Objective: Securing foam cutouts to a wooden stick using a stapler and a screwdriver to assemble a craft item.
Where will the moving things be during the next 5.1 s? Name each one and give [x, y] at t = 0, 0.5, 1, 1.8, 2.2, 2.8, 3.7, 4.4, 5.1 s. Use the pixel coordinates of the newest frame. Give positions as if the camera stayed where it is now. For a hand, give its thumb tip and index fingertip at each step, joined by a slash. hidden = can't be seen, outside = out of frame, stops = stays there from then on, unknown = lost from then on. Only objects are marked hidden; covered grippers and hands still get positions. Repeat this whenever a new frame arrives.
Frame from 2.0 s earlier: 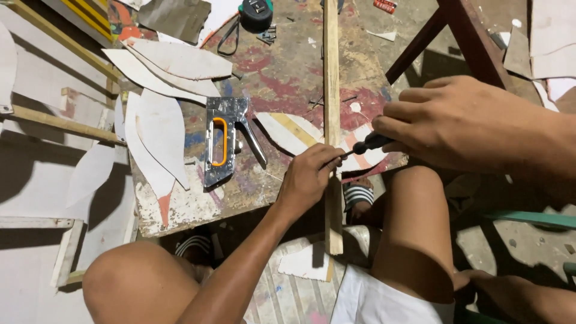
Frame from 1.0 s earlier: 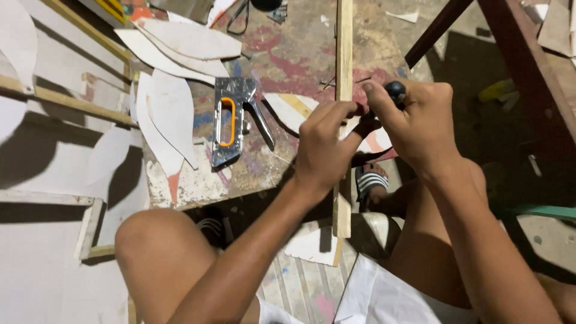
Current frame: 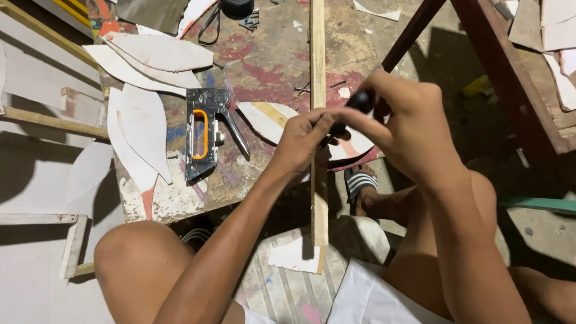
black-handled screwdriver: [351, 112] [363, 102] [352, 108] [355, 115] [357, 112] [347, 113] [346, 110] [348, 103] [364, 108]
left hand: [334, 116]/[350, 114] [327, 139]/[346, 107] [336, 114]/[351, 106] [338, 135]/[346, 107] [344, 125]/[361, 114] [331, 133]/[339, 129] [337, 127]/[342, 118] [334, 128]/[339, 117] [319, 144]/[348, 110]
right hand: [333, 116]/[362, 109] [334, 96]/[375, 125] [346, 106]/[353, 80] [358, 115]/[351, 82] [355, 113]/[369, 103] [363, 111]/[356, 69] [365, 115]/[356, 75] [354, 103]/[371, 78] [349, 98]/[382, 107]

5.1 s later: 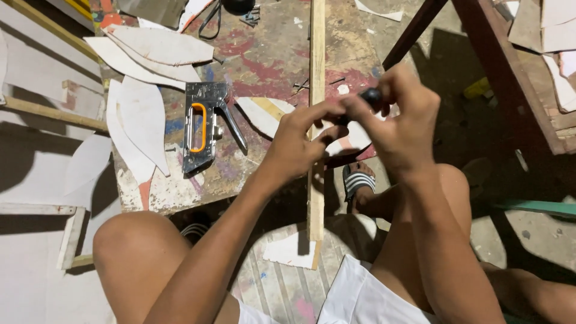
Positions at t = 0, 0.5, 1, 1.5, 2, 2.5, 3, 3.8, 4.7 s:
black-handled screwdriver: [360, 105] [353, 109] [360, 101] [353, 101] [349, 99] [348, 100] [346, 102] [344, 111] [349, 104]
left hand: [316, 141]/[344, 108] [336, 120]/[353, 113] [325, 130]/[347, 111] [336, 117]/[345, 107] [338, 120]/[347, 106] [322, 126]/[339, 110] [327, 138]/[347, 114] [318, 138]/[342, 116] [332, 120]/[347, 105]
right hand: [344, 94]/[377, 104] [349, 115]/[352, 91] [338, 93]/[362, 86] [343, 97]/[360, 90] [354, 98]/[352, 71] [329, 90]/[372, 94] [324, 103]/[331, 68] [318, 104]/[366, 120] [333, 107]/[360, 90]

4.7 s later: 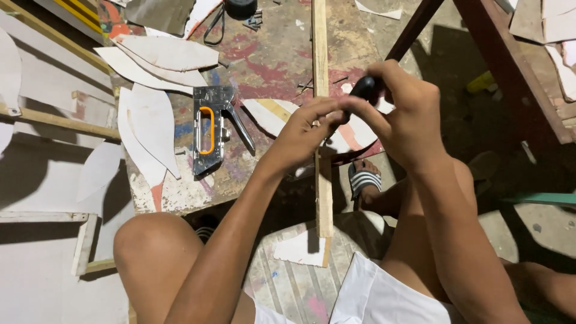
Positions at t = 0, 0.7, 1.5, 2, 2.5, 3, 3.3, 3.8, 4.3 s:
left hand: [340, 114]/[354, 99] [346, 118]/[354, 101] [354, 129]/[356, 97] [351, 112]/[358, 100] [332, 135]/[354, 100] [342, 117]/[350, 99] [347, 115]/[351, 110] [342, 121]/[351, 120] [342, 120]/[343, 132]
right hand: [340, 100]/[366, 82] [362, 110]/[344, 71] [346, 98]/[386, 91] [373, 104]/[369, 73] [340, 92]/[378, 81] [349, 88]/[379, 76] [367, 90]/[366, 60] [351, 82]/[376, 73] [361, 92]/[356, 58]

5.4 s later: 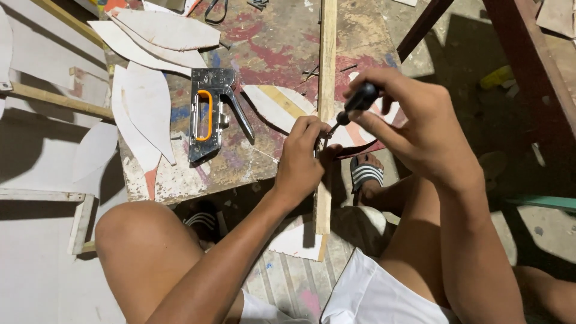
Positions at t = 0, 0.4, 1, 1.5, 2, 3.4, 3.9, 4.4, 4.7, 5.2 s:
black-handled screwdriver: [353, 107] [348, 105] [351, 107] [359, 108] [364, 107] [365, 104] [365, 111] [367, 107] [359, 106] [358, 109]
left hand: [308, 156]/[330, 131] [339, 146]/[334, 132] [330, 142]/[334, 136] [329, 137]/[331, 125] [322, 146]/[330, 128] [325, 144]/[329, 132] [332, 142]/[330, 132] [334, 139]/[329, 131] [327, 143]/[329, 133] [323, 145]/[329, 132]
right hand: [351, 114]/[351, 84] [344, 83]/[377, 99] [357, 106]/[356, 75] [347, 91]/[380, 89] [358, 76]/[395, 81] [357, 76]/[392, 85] [380, 109]/[374, 76] [372, 92]/[393, 67] [375, 98]/[375, 66] [358, 81]/[392, 86]

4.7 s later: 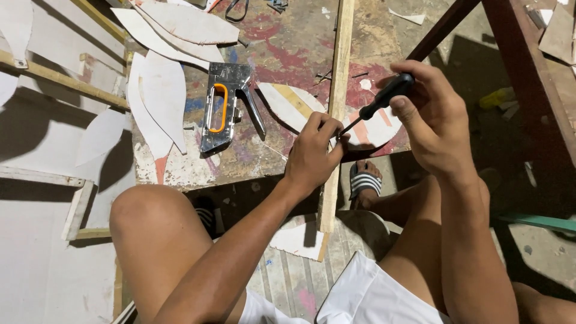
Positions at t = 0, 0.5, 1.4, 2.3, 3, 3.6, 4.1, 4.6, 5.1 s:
left hand: [336, 142]/[339, 132] [332, 144]/[339, 132] [323, 147]/[340, 121] [329, 150]/[332, 136] [332, 149]/[333, 134] [330, 147]/[333, 136] [342, 148]/[335, 135] [364, 147]/[335, 131] [364, 149]/[334, 135]
right hand: [393, 98]/[394, 68] [377, 81]/[409, 88] [362, 81]/[394, 92] [378, 116]/[387, 78] [381, 107]/[387, 77] [369, 83]/[402, 83] [385, 98]/[389, 76] [363, 82]/[402, 89] [387, 94]/[401, 70]

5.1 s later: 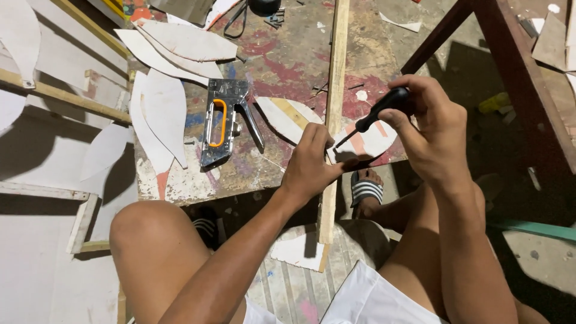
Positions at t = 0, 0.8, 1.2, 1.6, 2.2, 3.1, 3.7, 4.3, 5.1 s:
left hand: [360, 161]/[331, 148] [320, 163]/[329, 149] [318, 160]/[330, 148] [356, 158]/[330, 146] [349, 157]/[330, 146] [361, 162]/[331, 144] [360, 162]/[331, 144] [337, 161]/[331, 146] [332, 152]/[331, 148]
right hand: [379, 110]/[392, 86] [374, 120]/[371, 92] [363, 105]/[387, 102] [372, 98]/[397, 99] [388, 101]/[405, 97] [363, 108]/[403, 105] [381, 128]/[378, 95] [364, 109]/[390, 98] [386, 121]/[387, 97]

